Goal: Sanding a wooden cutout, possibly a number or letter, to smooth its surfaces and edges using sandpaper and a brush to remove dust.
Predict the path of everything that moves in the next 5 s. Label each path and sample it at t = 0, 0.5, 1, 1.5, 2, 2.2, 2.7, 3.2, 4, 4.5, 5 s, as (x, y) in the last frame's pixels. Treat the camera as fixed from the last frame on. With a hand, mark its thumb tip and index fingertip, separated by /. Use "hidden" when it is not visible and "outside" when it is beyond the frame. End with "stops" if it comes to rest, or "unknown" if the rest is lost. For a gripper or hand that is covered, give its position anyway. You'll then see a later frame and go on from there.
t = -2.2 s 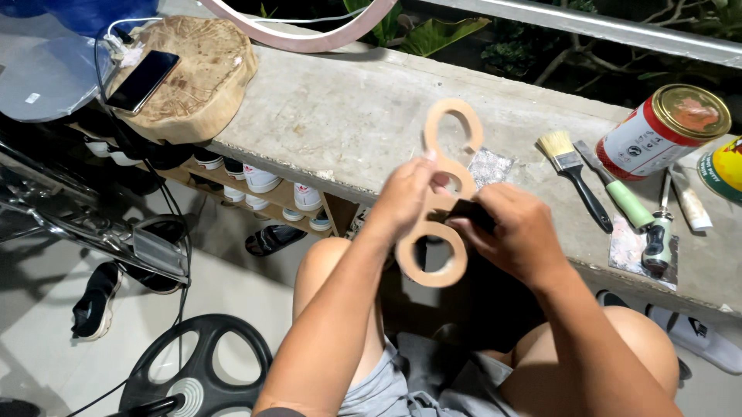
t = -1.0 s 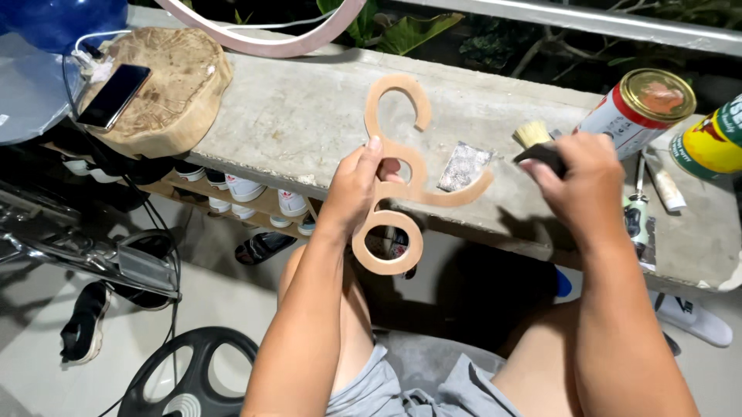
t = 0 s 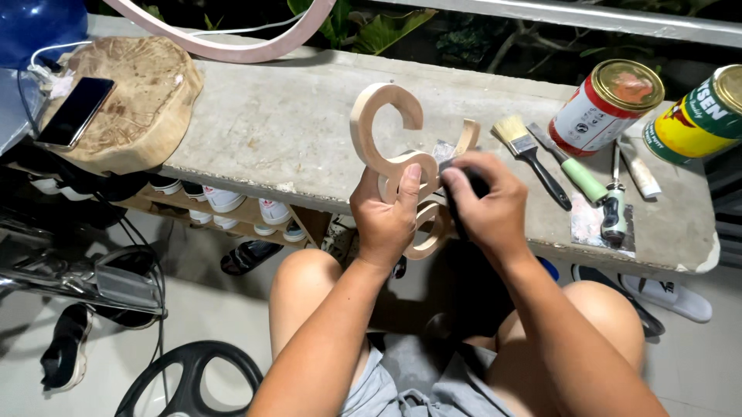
wooden letter cutout: (406, 164) (415, 165) (421, 167) (417, 163) (411, 163) (421, 179) (438, 164) (428, 136) (431, 137) stops
dark sandpaper sheet: (461, 191) (470, 193) (476, 184) (465, 192) (467, 187) (470, 192) (489, 168) (462, 172) stops
left hand: (413, 167)/(407, 161) (425, 171)/(418, 168) (432, 171)/(421, 161) (423, 173)/(413, 161) (413, 170)/(402, 162) (378, 164)/(407, 174) (450, 191)/(435, 155) (418, 159)/(405, 139) (423, 163)/(408, 146) (432, 166)/(420, 143) (432, 168)/(415, 144)
right hand: (441, 171)/(449, 164) (453, 166)/(456, 162) (451, 164)/(454, 161) (448, 171)/(450, 168) (449, 165)/(452, 154) (459, 155)/(462, 148) (466, 162)/(491, 121) (436, 167)/(459, 152) (439, 159)/(463, 155) (446, 150)/(462, 150) (437, 145)/(450, 154)

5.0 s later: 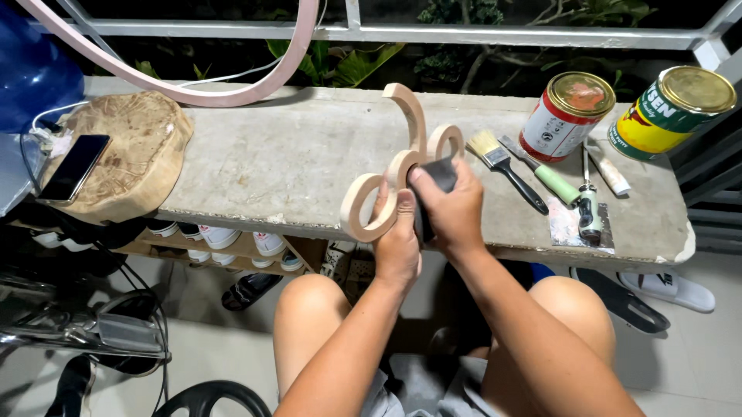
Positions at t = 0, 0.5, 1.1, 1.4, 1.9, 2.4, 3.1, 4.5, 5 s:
wooden letter cutout: (405, 160) (404, 169) (401, 170) (400, 171) (397, 165) (403, 236) (438, 173) (403, 183) (407, 182)
dark sandpaper sheet: (434, 185) (437, 182) (428, 196) (427, 198) (426, 209) (441, 202) (475, 179) (443, 193) (450, 186)
left hand: (405, 190)/(388, 168) (401, 190)/(385, 172) (388, 192)/(376, 175) (388, 193)/(377, 176) (387, 190)/(378, 170) (386, 171)/(405, 202) (434, 215)/(435, 174) (404, 192)/(405, 195) (410, 198)/(416, 206)
right hand: (407, 168)/(421, 175) (416, 168)/(434, 175) (407, 191)/(422, 191) (407, 188)/(420, 191) (399, 194)/(414, 201) (417, 209)/(425, 194) (451, 155)/(461, 167) (418, 189)/(433, 182) (432, 178)/(452, 184)

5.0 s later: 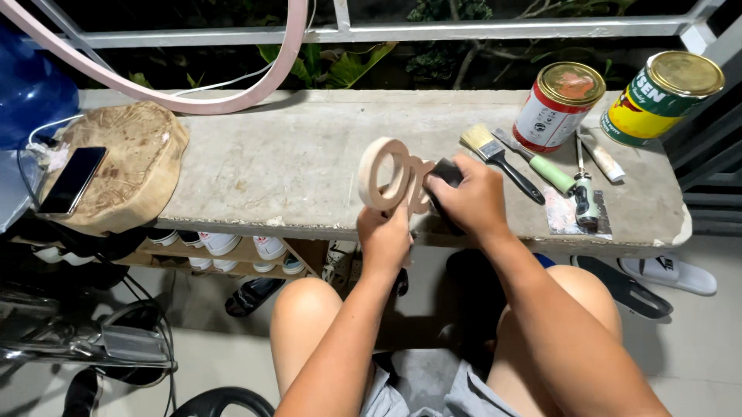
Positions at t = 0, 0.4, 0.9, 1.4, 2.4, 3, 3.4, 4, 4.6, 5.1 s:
wooden letter cutout: (401, 180) (402, 182) (406, 180) (406, 184) (390, 177) (376, 179) (369, 175) (376, 178) (387, 174) (381, 171)
dark sandpaper sheet: (444, 182) (439, 182) (440, 177) (446, 178) (426, 191) (494, 162) (447, 186) (406, 176) (413, 203) (409, 207)
left hand: (405, 195)/(411, 202) (401, 196)/(400, 188) (408, 187)/(409, 188) (414, 203)/(406, 198) (396, 194)/(391, 191) (365, 185)/(374, 186) (364, 188)/(386, 176) (396, 183)/(388, 170) (409, 187)/(392, 181) (394, 185)/(405, 195)
right hand: (426, 174)/(446, 179) (413, 178)/(425, 179) (426, 173)/(444, 185) (428, 168)/(442, 172) (400, 181)/(417, 190) (481, 134)/(492, 146) (437, 168)/(467, 146) (401, 185)/(409, 162) (405, 167)/(386, 152) (403, 172)/(392, 185)

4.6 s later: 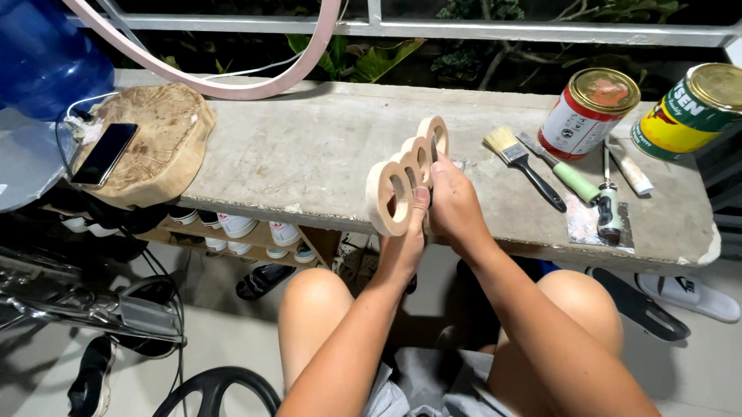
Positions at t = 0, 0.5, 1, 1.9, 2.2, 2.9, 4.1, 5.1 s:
wooden letter cutout: (409, 168) (404, 164) (393, 160) (410, 160) (431, 165) (424, 157) (453, 164) (389, 166)
dark sandpaper sheet: (434, 199) (429, 203) (418, 192) hidden hidden (445, 189) (468, 182) (408, 172)
left hand: (431, 182)/(414, 176) (416, 180)/(426, 191) (406, 176)/(398, 161) (423, 173)/(422, 162) (447, 187)/(447, 193) (433, 180)/(420, 179) (446, 203)/(424, 155) (385, 182)/(395, 196)
right hand: (429, 162)/(410, 146) (426, 168)/(413, 180) (422, 181)/(420, 153) (433, 164)/(424, 142) (442, 154)/(432, 150) (444, 159)/(434, 177) (476, 150)/(462, 166) (413, 191)/(413, 160)

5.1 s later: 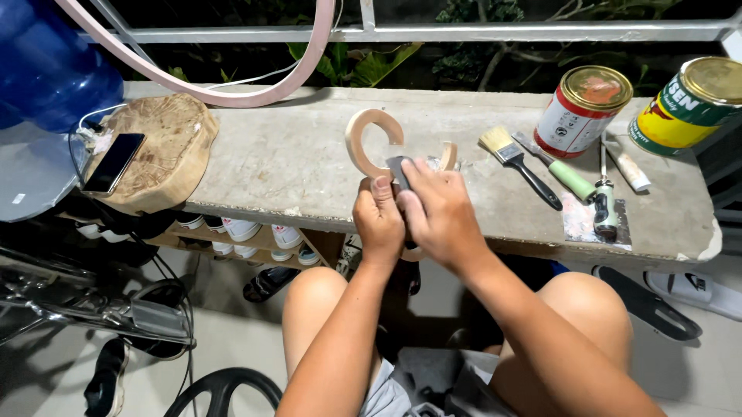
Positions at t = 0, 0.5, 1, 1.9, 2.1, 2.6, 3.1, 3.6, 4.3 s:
wooden letter cutout: (380, 169) (385, 169) (394, 169) (395, 166) (399, 163) (430, 172) (432, 168) (416, 163) (405, 161)
dark sandpaper sheet: (398, 174) (408, 174) (415, 165) (409, 170) (414, 187) (434, 181) (440, 169) (430, 157) hidden
left hand: (376, 184)/(388, 198) (393, 182)/(388, 187) (404, 185)/(394, 193) (408, 189)/(399, 189) (392, 181)/(399, 187) (425, 194)/(419, 198) (434, 198)/(424, 184) (431, 203)/(416, 189) (418, 198)/(405, 187)
right hand: (403, 193)/(403, 162) (411, 195)/(410, 164) (423, 188)/(419, 160) (409, 197)/(411, 163) (392, 226)/(412, 162) (432, 197)/(424, 187) (436, 181)/(433, 158) (433, 173)/(428, 133) (420, 185)/(406, 147)

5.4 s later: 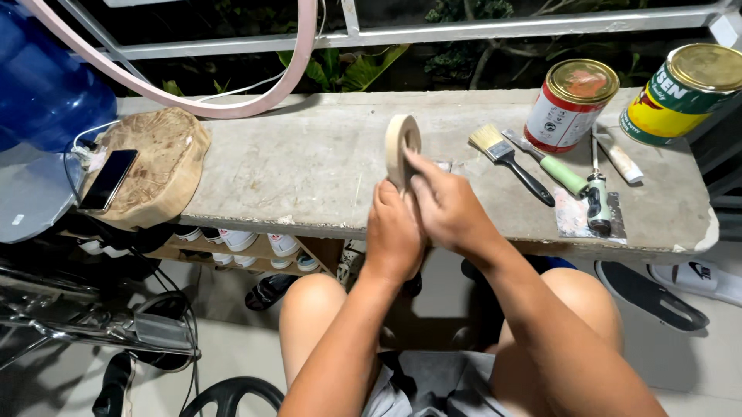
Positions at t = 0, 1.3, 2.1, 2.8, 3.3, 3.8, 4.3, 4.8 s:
wooden letter cutout: (400, 164) (391, 165) (373, 143) (359, 140) (347, 138) (352, 138) (370, 143) (365, 142)
dark sandpaper sheet: hidden (366, 185) (365, 205) (367, 203) (389, 212) (464, 149) (397, 183) (399, 192)
left hand: (408, 196)/(396, 182) (322, 174)/(361, 166) (348, 195)/(329, 155) (355, 189)/(329, 150) (377, 196)/(319, 143) (370, 196)/(332, 143) (395, 195)/(360, 147) (375, 188)/(345, 145)
right hand: (414, 183)/(399, 155) (379, 214)/(349, 199) (372, 215)/(351, 189) (367, 218)/(358, 180) (383, 201)/(366, 182) (471, 145)/(467, 119) (404, 189)/(395, 160) (405, 191)/(391, 171)

